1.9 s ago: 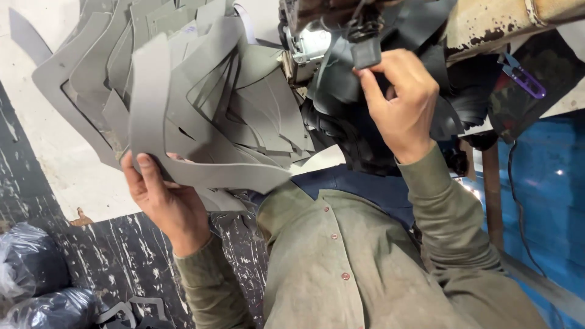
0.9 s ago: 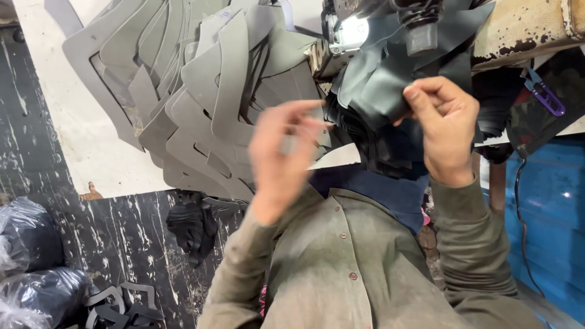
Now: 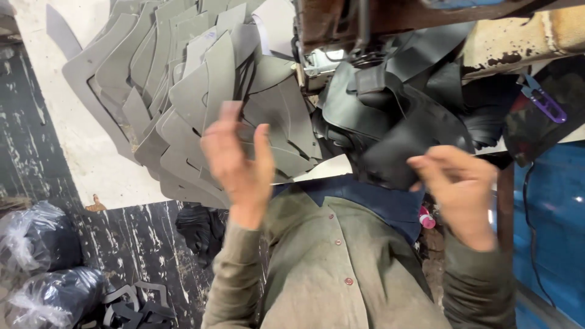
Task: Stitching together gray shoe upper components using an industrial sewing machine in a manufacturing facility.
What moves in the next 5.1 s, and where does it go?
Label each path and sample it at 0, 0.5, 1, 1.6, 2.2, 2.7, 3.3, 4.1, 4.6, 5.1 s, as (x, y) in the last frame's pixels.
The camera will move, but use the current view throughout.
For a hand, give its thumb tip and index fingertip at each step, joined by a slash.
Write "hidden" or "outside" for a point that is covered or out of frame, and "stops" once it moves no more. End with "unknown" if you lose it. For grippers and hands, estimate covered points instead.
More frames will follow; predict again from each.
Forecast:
gray V-shaped shoe upper piece: (218, 99) (203, 189) (255, 170) (296, 192) (279, 183) (274, 180) (271, 174) (287, 161) (299, 143) (297, 102)
black leather shoe upper piece: (398, 157) (290, 139) (278, 158) (289, 216) hidden hidden hidden hidden hidden hidden
left hand: (265, 127)/(236, 103) (187, 169)/(185, 155) (235, 150)/(240, 142) (272, 108)/(294, 90) (291, 103)/(286, 77) (297, 100)/(290, 76) (298, 90)/(296, 68) (300, 79)/(288, 51) (299, 84)/(285, 53) (309, 116)/(293, 87)
right hand: (418, 160)/(418, 162) (303, 144)/(302, 140) (270, 167)/(271, 158) (313, 195)/(323, 195) (289, 176)/(288, 174) (291, 181)/(288, 180) (288, 175)/(286, 173) (306, 156)/(303, 154) (315, 134)/(315, 132) (319, 97)/(319, 85)

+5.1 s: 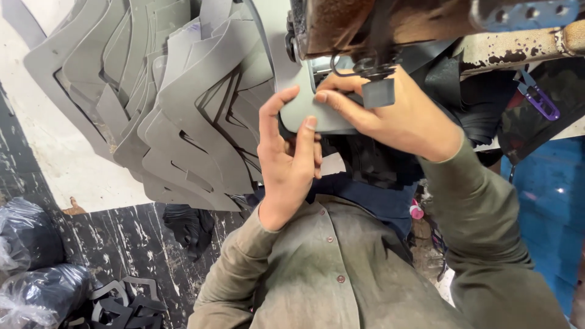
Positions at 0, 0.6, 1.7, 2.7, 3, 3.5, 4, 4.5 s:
gray V-shaped shoe upper piece: (302, 110) (313, 84) (290, 76) hidden hidden hidden hidden hidden
gray V-shaped shoe upper piece: (175, 101) (175, 101) (175, 101) (181, 118) (133, 160) (294, 205) (279, 192) (273, 179)
black leather shoe upper piece: hidden hidden hidden (338, 108) (298, 121) (286, 220) hidden hidden
left hand: (312, 123)/(295, 91) (287, 57)/(284, 37) (296, 85)/(290, 58) (184, 124)/(166, 117) (127, 154)/(128, 143) (252, 131)/(282, 119) (294, 103)/(293, 86) (288, 73)/(284, 63)
right hand: (325, 105)/(324, 91) (334, 98)/(341, 84) (333, 86)/(325, 89) (351, 128)/(351, 124) (317, 133)/(314, 130) (312, 198)/(308, 191) (290, 189)/(292, 185) (289, 176)/(289, 172)

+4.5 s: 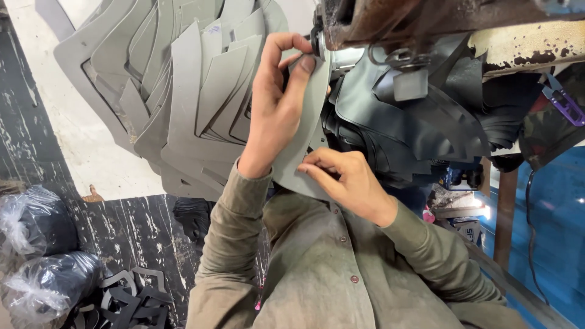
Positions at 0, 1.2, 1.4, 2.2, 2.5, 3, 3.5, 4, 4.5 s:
gray V-shaped shoe upper piece: (290, 171) (315, 146) (319, 143) (323, 132) (319, 120) (325, 69) (321, 61) (314, 76) (307, 38)
left hand: (311, 63)/(308, 54) outside outside (320, 96)/(307, 60) (330, 131)/(315, 98) (324, 84)/(310, 54) (317, 70)/(308, 38) (311, 92)/(307, 57) (318, 41)/(315, 23)
right hand: (305, 169)/(305, 166) (332, 137)/(332, 135) (335, 135)/(333, 133) (338, 123)/(334, 117) (352, 117)/(347, 111) (367, 74)/(374, 60) (337, 107)/(334, 108) (331, 93)/(325, 94) (342, 75)/(334, 74)

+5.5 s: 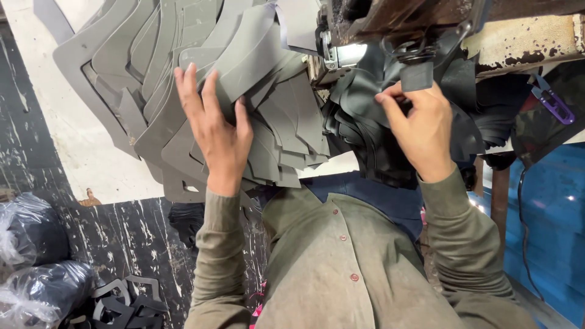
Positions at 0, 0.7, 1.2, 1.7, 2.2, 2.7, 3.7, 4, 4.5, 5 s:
gray V-shaped shoe upper piece: (224, 90) (178, 161) (295, 176) (470, 202) (316, 202) (311, 197) (319, 165) (324, 163) (341, 133) (327, 127)
black leather shoe upper piece: (367, 91) (316, 132) (322, 156) (432, 195) hidden hidden hidden hidden hidden hidden
left hand: (240, 103)/(212, 72) (174, 153)/(180, 144) (284, 153)/(288, 126) (284, 107)/(272, 84) (313, 176)/(317, 175) (317, 117)/(329, 83) (329, 88)/(319, 51) (333, 90)/(323, 45) (334, 75)/(324, 41) (334, 134)/(318, 98)
right hand: (380, 98)/(390, 98) (334, 142)/(328, 132) (316, 165)/(315, 159) (480, 199)/(478, 198) (330, 198)/(330, 193) (326, 198)/(324, 191) (330, 160)/(325, 156) (333, 160)/(331, 156) (348, 123)/(343, 121) (348, 124)/(345, 120)

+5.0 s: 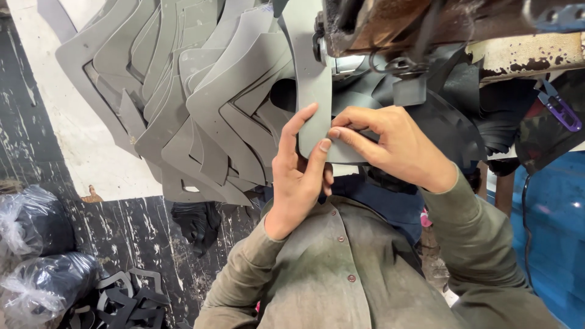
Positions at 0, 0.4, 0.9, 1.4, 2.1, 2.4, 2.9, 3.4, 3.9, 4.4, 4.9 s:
gray V-shaped shoe upper piece: (314, 137) (315, 115) (330, 77) (317, 72) (308, 86) (307, 62) (300, 19) hidden hidden hidden hidden
gray V-shaped shoe upper piece: (202, 104) (202, 104) (202, 104) (202, 104) (202, 104) (202, 104) (202, 104) (202, 104) (202, 104) (219, 129) (269, 170)
black leather shoe upper piece: (284, 93) (284, 93) hidden hidden hidden hidden hidden (300, 146) (302, 159) (307, 144) (296, 168)
left hand: (325, 142)/(309, 105) (323, 124)/(312, 96) (319, 72)/(308, 46) (317, 78)/(306, 45) (313, 102)/(308, 66) (317, 71)/(313, 50) (304, 48)/(293, 24) (293, 124)/(294, 125) (224, 110)/(208, 101) (220, 124)/(199, 119) (257, 160)/(262, 155)
right hand: (338, 132)/(336, 128) (358, 111)/(357, 107) (366, 77)/(373, 73) (340, 116)/(334, 113) (335, 95)/(329, 97) (337, 84)/(331, 84) (372, 79)/(374, 50) (314, 154)/(319, 139) (319, 168)/(320, 170) (325, 156)/(322, 151) (285, 169)/(283, 159)

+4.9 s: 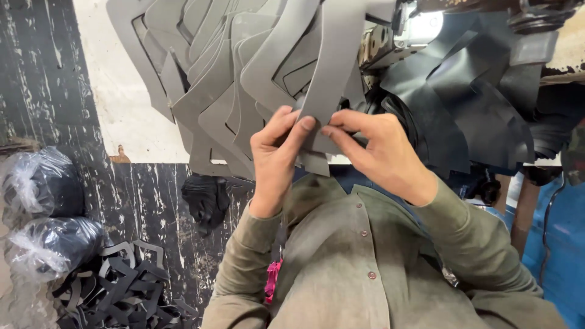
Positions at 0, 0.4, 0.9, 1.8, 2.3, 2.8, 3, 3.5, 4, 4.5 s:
gray V-shaped shoe upper piece: (316, 133) (347, 176) (336, 152) (358, 130) (377, 94) (387, 42) (408, 33) (394, 24) (388, 29) (388, 31)
black leather shoe upper piece: (346, 133) (327, 175) hidden hidden hidden hidden hidden hidden hidden hidden
left hand: (306, 121)/(311, 117) (335, 86)/(357, 68) (370, 64)/(380, 47) (388, 47)/(380, 14) (378, 86)/(369, 51) (380, 60)/(368, 27) (379, 32)/(377, 5) (382, 33)/(378, 4) (375, 43)/(375, 5) (372, 54)/(372, 19)
right hand: (333, 133)/(331, 124) (358, 179)/(351, 171) (341, 156)/(339, 155) (368, 135)/(363, 133) (396, 95)/(389, 90) (426, 47)/(437, 37) (425, 50)/(434, 44) (389, 84)/(381, 87) (392, 72)/(383, 72) (398, 56)/(386, 56)

